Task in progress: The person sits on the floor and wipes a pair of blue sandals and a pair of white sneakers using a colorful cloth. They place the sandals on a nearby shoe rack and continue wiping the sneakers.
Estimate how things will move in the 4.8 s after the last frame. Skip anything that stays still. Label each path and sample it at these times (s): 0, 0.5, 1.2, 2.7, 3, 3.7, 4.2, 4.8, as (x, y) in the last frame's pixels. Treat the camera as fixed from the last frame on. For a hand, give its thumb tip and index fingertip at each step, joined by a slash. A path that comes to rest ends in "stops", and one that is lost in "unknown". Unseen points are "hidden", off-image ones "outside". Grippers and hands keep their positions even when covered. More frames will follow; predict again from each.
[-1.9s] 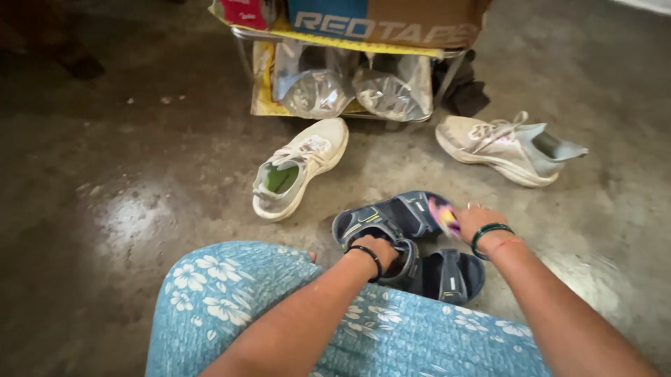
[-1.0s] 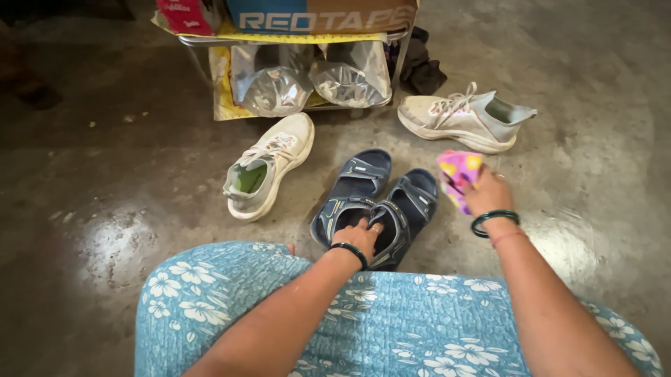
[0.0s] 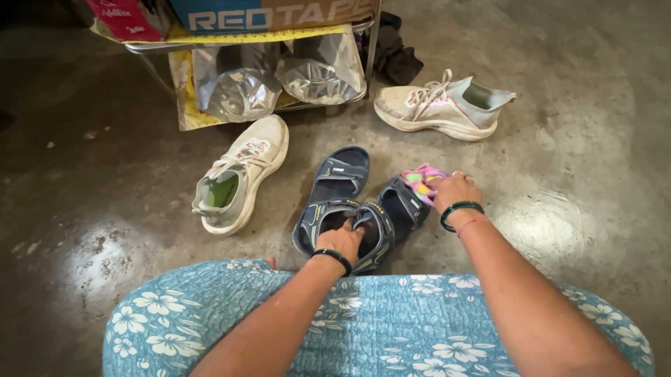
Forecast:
pink and purple patterned cloth: (424, 183) (425, 182) (390, 196) (397, 212) (391, 198) (390, 216) (392, 216) (395, 215)
right hand: (434, 193)/(428, 184) (437, 189)/(433, 173) (394, 231)/(389, 220) (401, 221)/(394, 208) (395, 227)/(382, 207) (395, 232)/(379, 214) (393, 252)/(383, 249) (393, 238)/(385, 222)

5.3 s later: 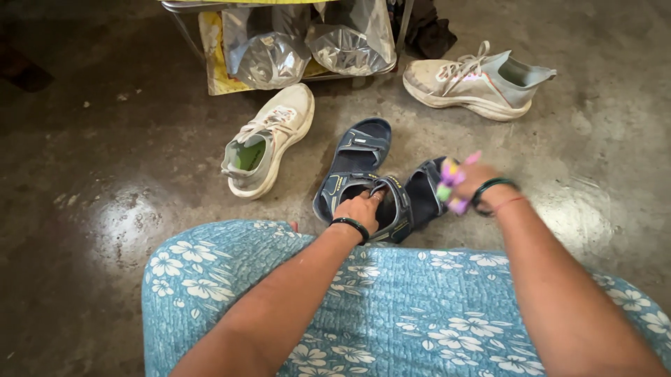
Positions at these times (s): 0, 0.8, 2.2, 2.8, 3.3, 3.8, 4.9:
blue strap sandal: (354, 165) (339, 165) (337, 150) (351, 135) (356, 142) (354, 144) (349, 147)
blue strap sandal: (411, 202) (401, 180) (418, 143) (422, 136) (422, 136) (422, 136) (421, 145)
pink and purple patterned cloth: (454, 183) (412, 207) (417, 170) (393, 155) (429, 164) (388, 161) (427, 212)
left hand: (368, 216)/(383, 189) (361, 210)/(372, 181) (373, 191)/(373, 183) (363, 152)/(363, 162) (353, 155)/(356, 151) (366, 164)/(363, 172) (372, 214)/(389, 181)
right hand: (451, 195)/(452, 181) (411, 217)/(408, 205) (407, 203)/(409, 179) (389, 186)/(387, 159) (424, 186)/(422, 170) (394, 192)/(391, 178) (420, 222)/(417, 201)

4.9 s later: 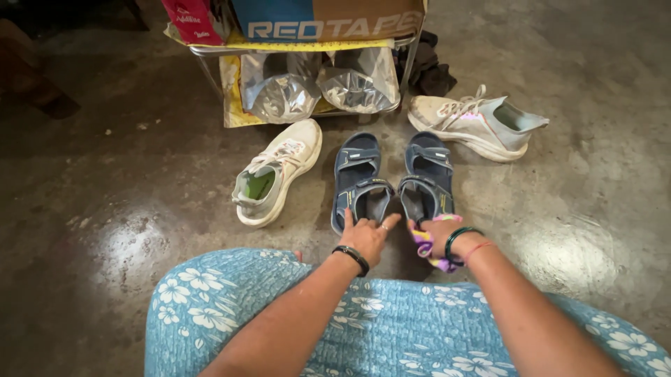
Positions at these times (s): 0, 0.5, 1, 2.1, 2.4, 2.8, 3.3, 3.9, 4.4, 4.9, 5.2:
blue strap sandal: (359, 180) (358, 181) (358, 184) (358, 184) (359, 185) (358, 185) (359, 186) (356, 185) (355, 188) (368, 194) (379, 199)
blue strap sandal: (428, 180) (408, 207) (408, 207) (408, 207) (408, 207) (408, 207) (408, 207) (408, 207) (408, 207) (401, 221) (404, 234)
pink and purple patterned cloth: (433, 245) (418, 248) (420, 188) (412, 257) (449, 192) (460, 222) (444, 181) (432, 168) (470, 154) (460, 174) (431, 147)
left hand: (379, 245)/(396, 213) (376, 253)/(381, 236) (396, 257)/(381, 247) (382, 252)/(374, 248) (390, 253)/(377, 247) (388, 250)/(374, 246) (388, 251)/(375, 248) (384, 250)/(371, 246) (383, 252)/(370, 249) (383, 265)/(375, 261) (387, 276)/(379, 268)
right hand: (426, 254)/(423, 233) (421, 254)/(407, 238) (413, 198)/(421, 176) (417, 274)/(409, 260) (444, 204)/(448, 185) (449, 224)/(450, 214) (444, 197)/(444, 178) (427, 191)/(432, 168) (454, 170)/(466, 163) (457, 188)/(462, 183) (421, 169)/(429, 157)

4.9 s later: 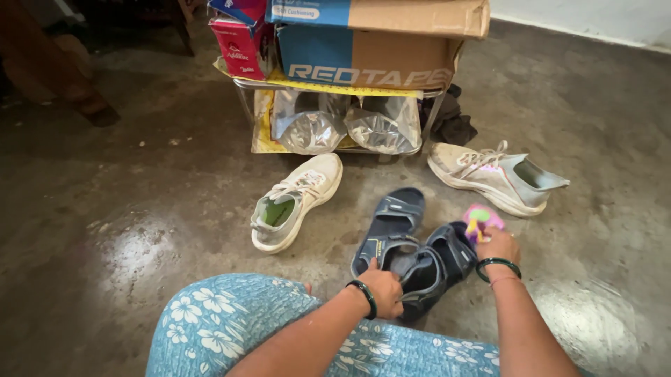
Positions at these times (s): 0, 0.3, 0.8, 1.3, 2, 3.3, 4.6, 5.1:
blue strap sandal: (389, 232) (399, 238) (396, 243) (395, 244) (399, 242) (403, 242) stops
blue strap sandal: (435, 270) (436, 284) (433, 285) (439, 283) (441, 284) (451, 287) (468, 288) (454, 292)
pink and purple patterned cloth: (480, 222) (456, 194) (441, 216) (427, 209) (438, 200) (502, 204) (541, 299) (541, 299)
left hand: (398, 307)/(389, 302) (401, 319)/(393, 309) (399, 318)/(392, 308) (403, 317)/(391, 306) (401, 314)/(391, 305) (405, 319)/(403, 304) (406, 297)/(407, 280) (385, 290)/(391, 280)
right hand: (476, 236)/(482, 232) (443, 213)/(452, 203) (438, 235)/(437, 229) (426, 235)/(413, 222) (443, 223)/(429, 213) (508, 225)/(499, 205) (405, 321)/(409, 284) (377, 325)/(390, 292)

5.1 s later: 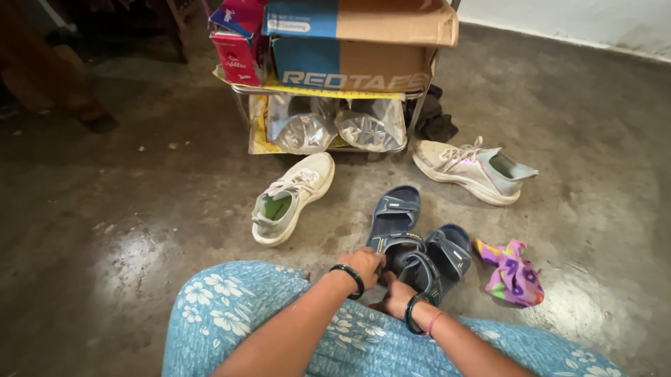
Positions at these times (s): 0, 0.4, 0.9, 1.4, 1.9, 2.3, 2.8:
blue strap sandal: (393, 225) (386, 238) (408, 211) (426, 138) outside outside outside
blue strap sandal: (435, 267) (441, 256) (438, 205) (487, 121) outside outside outside
left hand: (376, 274)/(381, 265) (368, 264)/(374, 253) (356, 227)/(356, 212) (371, 193)/(373, 187) (381, 203)/(383, 195) (383, 197)/(387, 190) (388, 205)/(387, 197)
right hand: (370, 307)/(381, 276) (393, 288)/(405, 277) (431, 226)/(439, 220) (469, 149)/(483, 139) outside outside outside

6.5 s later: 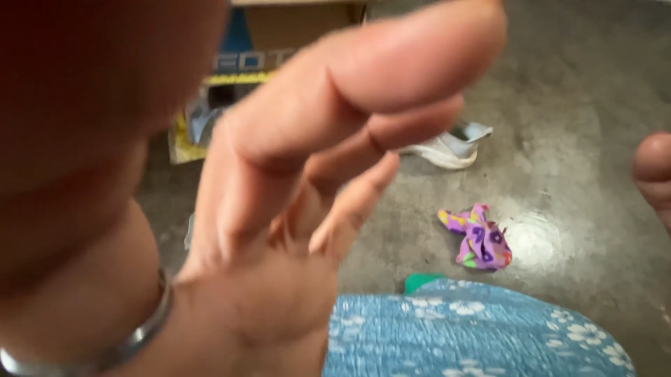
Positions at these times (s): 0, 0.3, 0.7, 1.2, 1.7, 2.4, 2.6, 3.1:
white sneaker: (235, 177) (235, 177) (235, 177) (235, 177) (235, 177) (239, 174) (238, 179) (302, 187)
white sneaker: (449, 147) (449, 147) (449, 147) (430, 120) (399, 153) (362, 182) stops

